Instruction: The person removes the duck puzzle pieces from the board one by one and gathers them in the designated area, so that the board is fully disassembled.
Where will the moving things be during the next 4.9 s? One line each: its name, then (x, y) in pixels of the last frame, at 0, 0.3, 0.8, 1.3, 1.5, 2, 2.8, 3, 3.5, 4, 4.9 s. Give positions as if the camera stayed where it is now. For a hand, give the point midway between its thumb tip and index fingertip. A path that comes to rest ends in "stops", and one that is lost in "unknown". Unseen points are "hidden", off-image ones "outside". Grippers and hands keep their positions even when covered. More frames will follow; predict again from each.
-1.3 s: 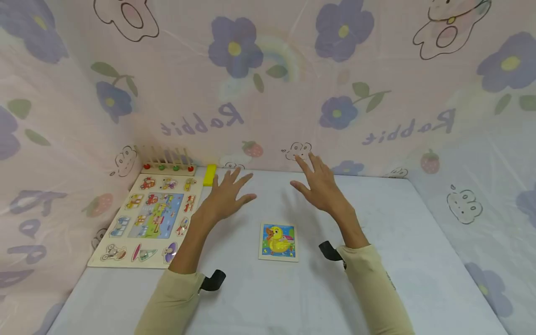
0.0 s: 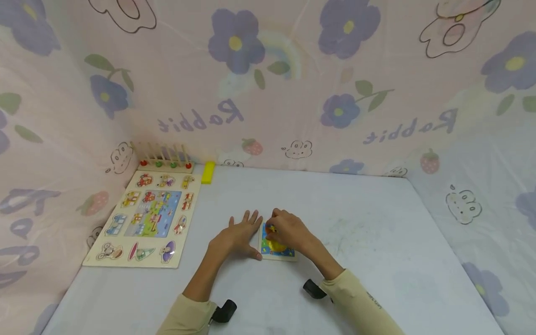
blue corner puzzle piece with duck beak: (268, 229) (268, 229) (268, 227) (268, 227) (268, 226) (269, 218) (307, 208) stops
right hand: (268, 235) (268, 236) (268, 234) (267, 231) (266, 230) (271, 219) (308, 207) (306, 209) (307, 210) (308, 209) (289, 222)

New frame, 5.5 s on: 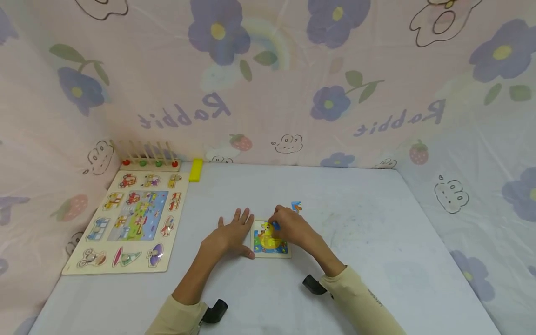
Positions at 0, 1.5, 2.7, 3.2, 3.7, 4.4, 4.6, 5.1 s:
puzzle piece with duck head: (269, 227) (268, 226) (272, 225) (270, 219) (298, 200) (310, 206) stops
right hand: (273, 231) (275, 229) (272, 230) (272, 221) (302, 198) (316, 203) (316, 204) (313, 206)

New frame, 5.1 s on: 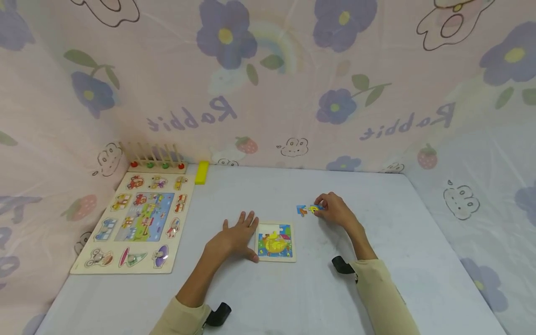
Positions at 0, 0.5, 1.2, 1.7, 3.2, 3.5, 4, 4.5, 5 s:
blue corner puzzle piece with green patch: (285, 230) (285, 230) (285, 230) (284, 229) (317, 193) (329, 201) (330, 208) stops
right hand: (318, 210) (318, 204) (290, 209) (287, 233) (320, 192) (332, 198) (333, 208) (331, 210) (329, 205)

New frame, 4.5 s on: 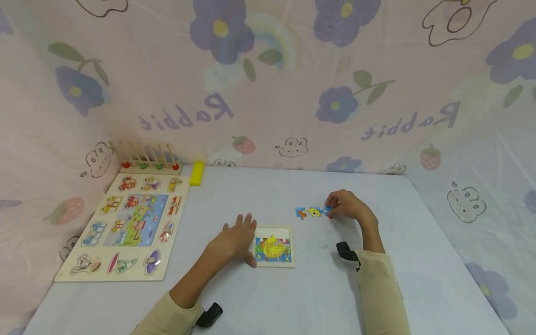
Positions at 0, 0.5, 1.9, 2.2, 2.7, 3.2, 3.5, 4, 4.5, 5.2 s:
blue and yellow edge puzzle piece: (260, 244) (260, 244) (260, 244) (260, 242) (261, 242) (260, 241) (260, 241) (263, 241) (284, 220) (302, 224)
right hand: (331, 212) (329, 207) (267, 246) (267, 246) (266, 243) (265, 242) (264, 241) (267, 238) (290, 219) (309, 223)

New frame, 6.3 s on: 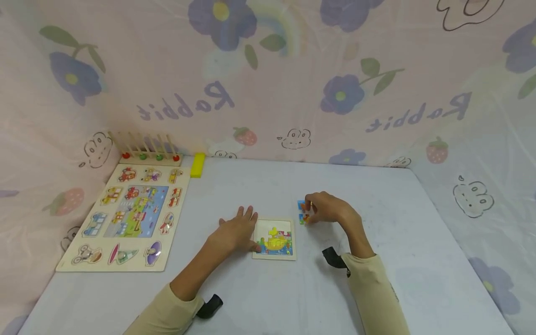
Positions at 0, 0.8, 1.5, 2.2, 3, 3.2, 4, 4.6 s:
yellow duck body puzzle piece: (275, 237) (275, 237) (275, 235) (276, 234) (286, 222) (305, 215) (319, 218) (319, 219)
right hand: (310, 219) (279, 238) (279, 241) (279, 240) (291, 220) (308, 212) (322, 212) (325, 218)

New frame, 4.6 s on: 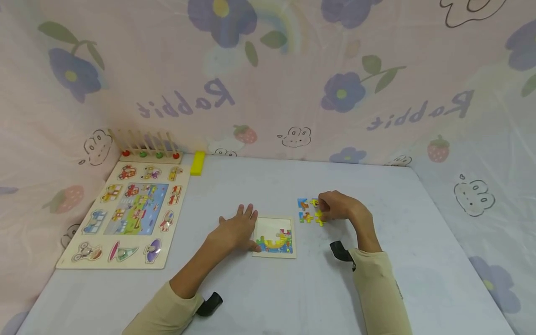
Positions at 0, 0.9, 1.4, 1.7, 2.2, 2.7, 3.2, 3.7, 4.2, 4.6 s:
puzzle piece with duck tail and pink patch: (286, 235) (286, 235) (286, 235) (285, 236) (285, 236) (285, 237) (284, 235) (287, 233) (334, 210) (337, 216)
right hand: (325, 217) (301, 220) (288, 244) (288, 242) (287, 239) (287, 238) (286, 232) (290, 228) (333, 211) (338, 216)

